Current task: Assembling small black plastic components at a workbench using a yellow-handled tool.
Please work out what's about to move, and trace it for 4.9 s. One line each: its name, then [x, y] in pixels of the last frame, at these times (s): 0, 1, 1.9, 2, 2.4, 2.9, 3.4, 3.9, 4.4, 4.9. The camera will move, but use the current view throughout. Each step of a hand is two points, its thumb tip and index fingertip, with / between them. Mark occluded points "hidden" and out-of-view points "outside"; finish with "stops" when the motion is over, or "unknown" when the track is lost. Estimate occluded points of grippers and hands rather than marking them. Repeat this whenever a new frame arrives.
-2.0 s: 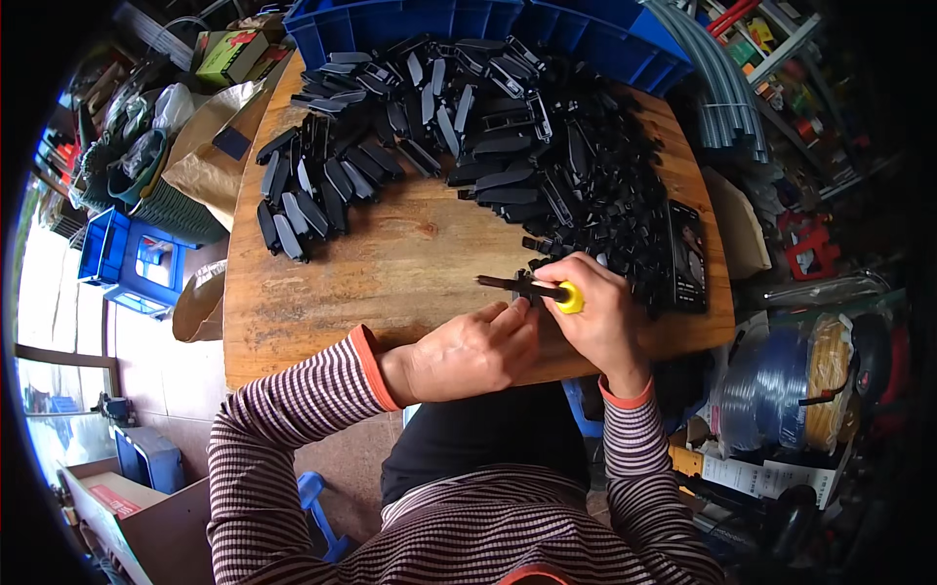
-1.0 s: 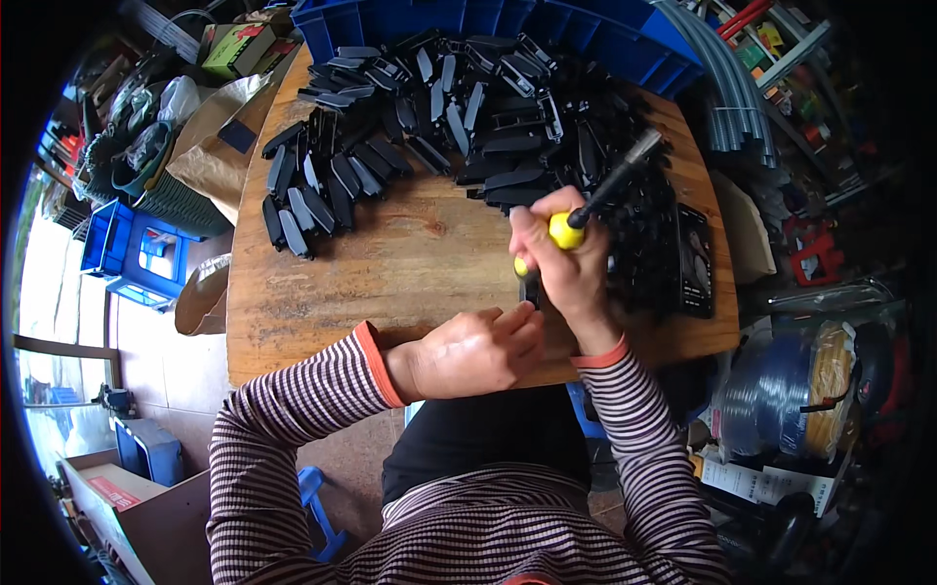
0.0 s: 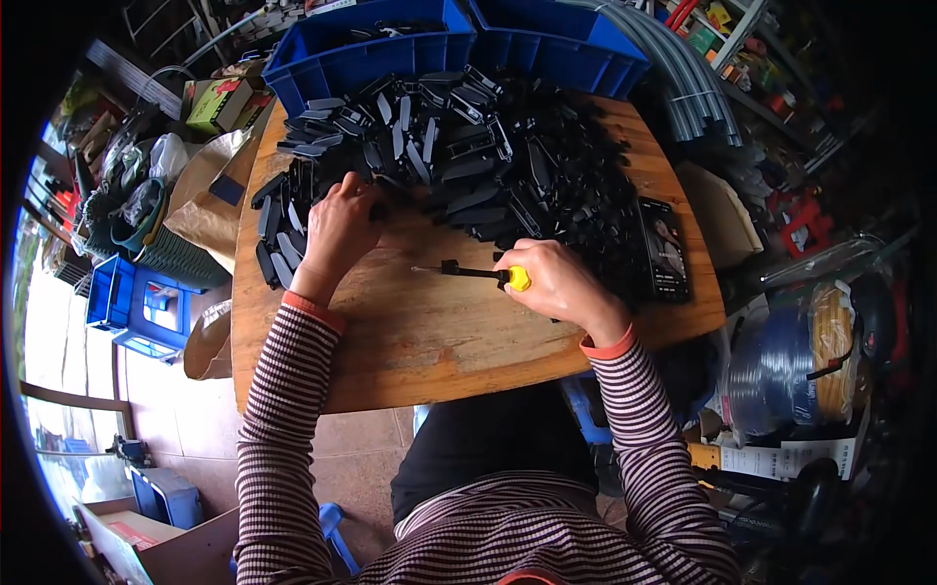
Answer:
yellow-handled tool: [514, 276] [559, 281] [508, 266] [509, 270] [526, 245] [532, 229] [493, 246] [511, 256] [519, 266] [510, 282]
black plastic housing: [391, 221] [461, 281] [481, 283] [482, 284] [479, 284] [472, 271] hidden hidden hidden hidden
black plastic housing: [368, 240] [368, 240] [368, 240] [368, 240] [368, 240] [368, 240] [365, 229] [463, 290] [489, 283] [491, 282]
left hand: [374, 216]/[377, 196] [454, 340]/[460, 316] [486, 341]/[502, 322] [487, 341]/[506, 319] [473, 342]/[499, 314] [487, 321]/[504, 302] [358, 248]/[361, 222] [436, 310]/[442, 288] [474, 335]/[496, 312] [488, 338]/[504, 317]
right hand: [509, 284]/[502, 265] [534, 282]/[540, 270] [496, 267]/[497, 255] [497, 271]/[496, 259] [499, 244]/[505, 241] [511, 227]/[517, 223] [494, 250]/[492, 240] [486, 267]/[497, 253] [500, 264]/[509, 255] [506, 272]/[502, 265]

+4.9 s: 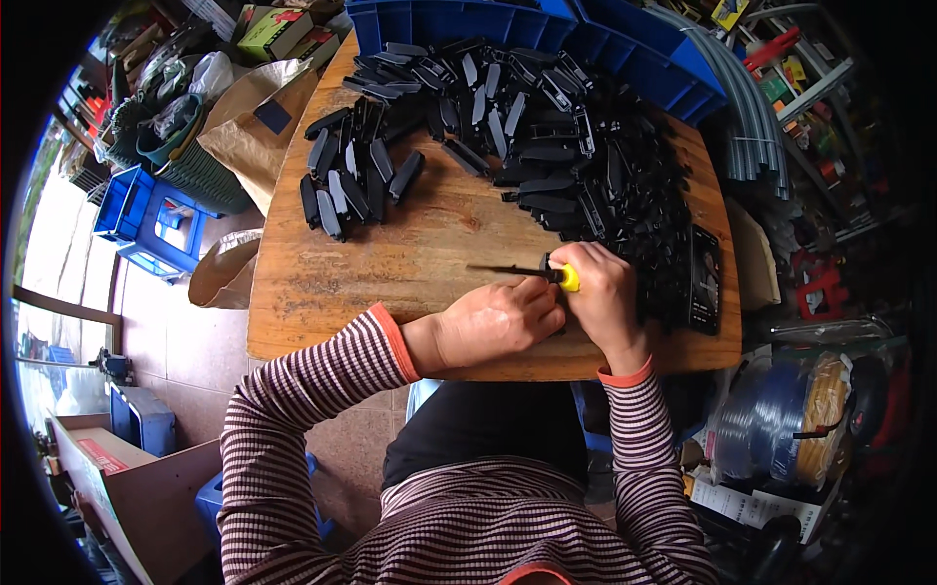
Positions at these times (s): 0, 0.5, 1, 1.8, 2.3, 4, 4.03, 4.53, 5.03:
yellow-handled tool: [565, 276] [597, 215] [577, 253] [542, 267] [549, 260] [591, 205] [594, 211] [585, 259] [588, 255]
black plastic housing: [548, 272] [545, 279] [498, 247] hidden hidden hidden hidden hidden hidden
black plastic housing: [407, 174] [407, 174] [407, 174] [400, 172] [475, 236] [548, 272] [550, 277] hidden hidden
left hand: [530, 327]/[551, 309] [527, 333]/[547, 314] [492, 255]/[511, 237] [418, 196]/[425, 176] [453, 273]/[481, 249] [524, 332]/[548, 310] [526, 331]/[552, 310] [415, 176]/[425, 155] [449, 196]/[454, 179]
right hand: [563, 266]/[563, 258] [555, 199]/[561, 202] [563, 255]/[571, 241] [555, 259]/[547, 254] [557, 260]/[552, 258] [588, 203]/[593, 209] [580, 206]/[588, 211] [575, 261]/[583, 248] [580, 257]/[583, 239]

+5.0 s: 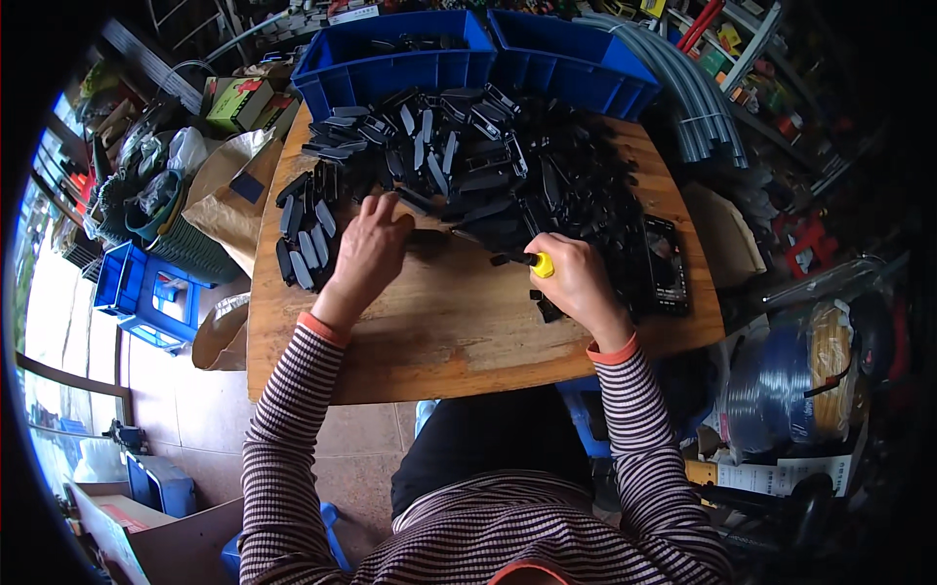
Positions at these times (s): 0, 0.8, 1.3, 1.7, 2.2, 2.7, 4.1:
yellow-handled tool: [540, 265] [500, 271] [504, 279] [510, 213] [512, 254] [544, 246] [516, 292]
black plastic housing: [426, 240] [356, 246] [356, 246] [356, 246] [383, 244] hidden [489, 304]
left hand: [407, 237]/[409, 221] [460, 332]/[483, 310] [473, 334]/[489, 314] [476, 331]/[492, 310] [390, 257]/[395, 231] [450, 293]/[469, 278] [489, 355]/[503, 338]
right hand: [533, 269]/[533, 251] [494, 270]/[497, 258] [498, 278]/[495, 266] [471, 212]/[476, 211] [502, 259]/[506, 245] [524, 256]/[533, 239] [507, 291]/[502, 281]

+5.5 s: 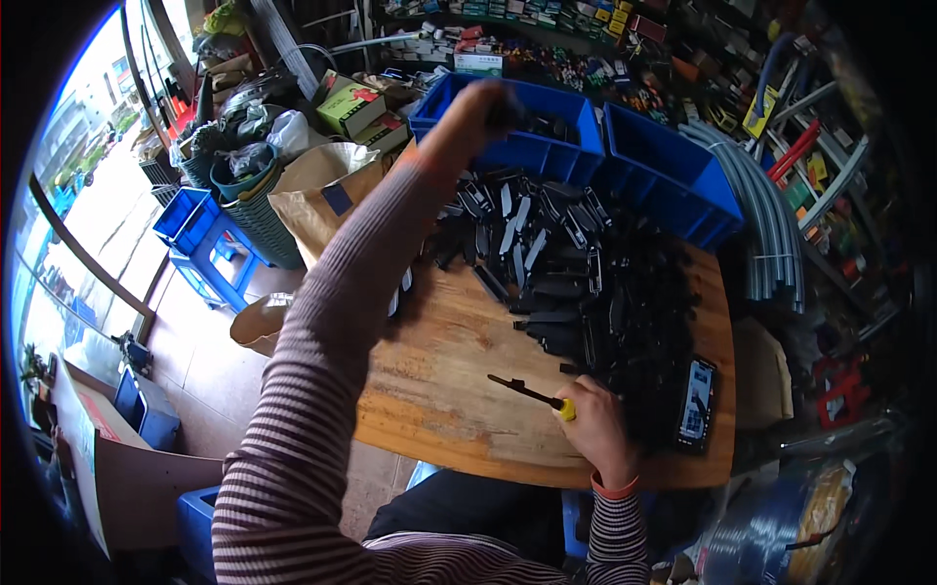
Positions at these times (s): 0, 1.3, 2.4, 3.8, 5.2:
yellow-handled tool: [564, 408] [583, 420] [588, 423] [578, 352] [577, 397]
black plastic housing: hidden [438, 294] [537, 393] [543, 401] hidden
black plastic housing: hidden [453, 295] [453, 295] [453, 295] [537, 401]
left hand: [485, 109]/[487, 93] [440, 299]/[447, 288] [516, 430]/[541, 418] [507, 450]/[535, 434] [513, 454]/[526, 441]
right hand: [550, 410]/[555, 396] [569, 419]/[581, 412] [569, 414]/[579, 405] [549, 343]/[552, 347] [557, 390]/[570, 385]

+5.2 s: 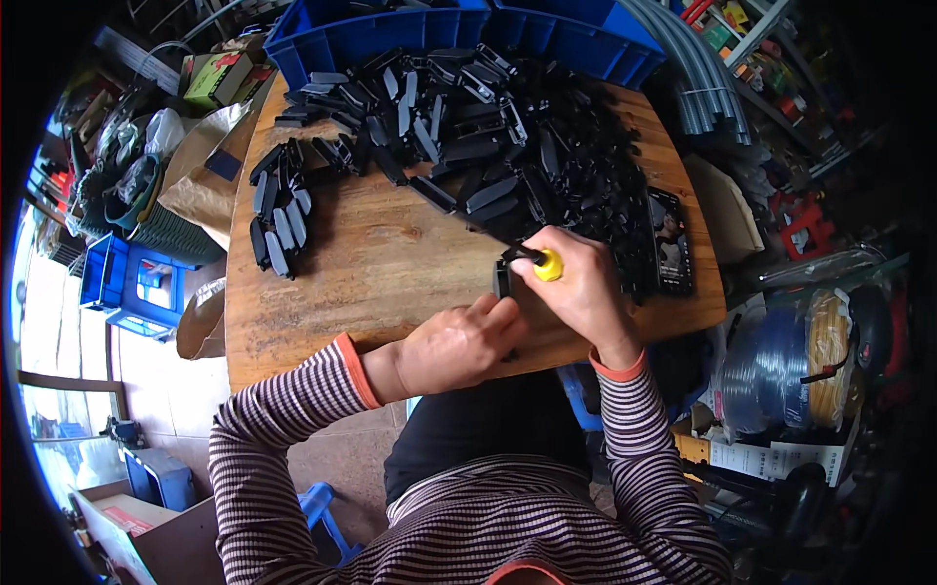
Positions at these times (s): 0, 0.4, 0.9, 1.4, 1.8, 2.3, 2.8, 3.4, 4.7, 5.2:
yellow-handled tool: [546, 263] [532, 273] [539, 260] [593, 200] [516, 251] [538, 271] [540, 287] [567, 281] [560, 257] [548, 271]
black plastic housing: [433, 193] [433, 193] [433, 193] [433, 193] [426, 204] [425, 240] [449, 270] [497, 274] hidden outside
left hand: [497, 349]/[505, 330] [504, 353]/[513, 335] [495, 354]/[512, 330] [503, 336]/[523, 309] [420, 215]/[437, 184] [418, 246]/[433, 220] [436, 276]/[457, 246] [460, 339]/[500, 300] [477, 305]/[506, 273] outside
right hand: [521, 262]/[534, 252] [518, 271]/[518, 263] [508, 259]/[514, 255] [541, 202]/[550, 199] [509, 255]/[512, 242] [530, 276]/[537, 263] [532, 288]/[539, 280] [543, 274]/[550, 267] [540, 251]/[548, 242] [533, 275]/[540, 256]

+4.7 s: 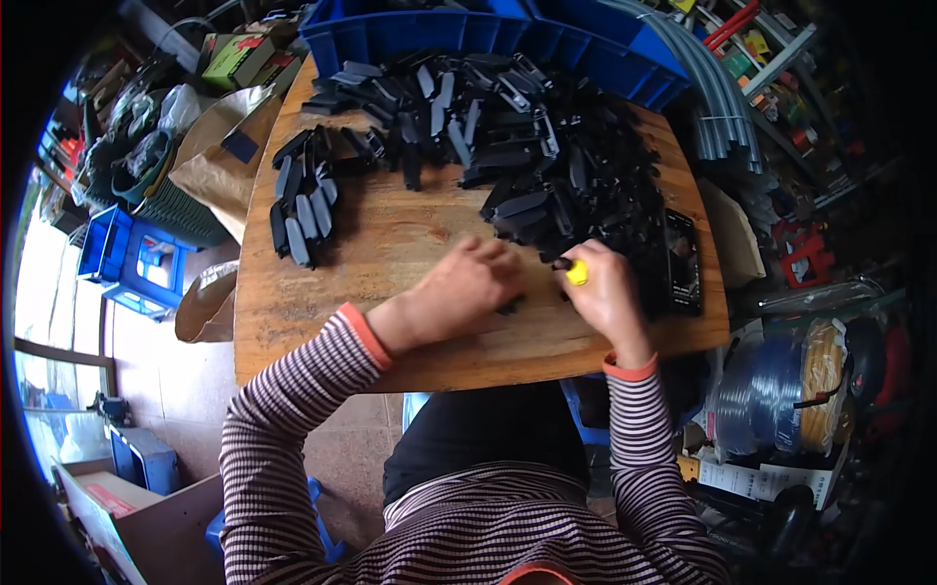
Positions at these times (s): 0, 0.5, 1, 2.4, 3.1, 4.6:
yellow-handled tool: [574, 271] [560, 283] [533, 309] [569, 295] [546, 307] [557, 299]
black plastic housing: [411, 167] [411, 167] hidden [512, 292] [515, 290] [444, 244]
black plastic housing: hidden hidden hidden [350, 150] [350, 150] [490, 283]
left hand: [489, 313]/[520, 283] outside [392, 189]/[402, 177] [501, 351]/[526, 335] [506, 362]/[522, 343] [463, 264]/[463, 254]
right hand: [555, 264]/[562, 256] [545, 287]/[553, 268] [533, 302]/[537, 291] [548, 289]/[553, 275] [535, 292]/[532, 281] [558, 301]/[554, 287]

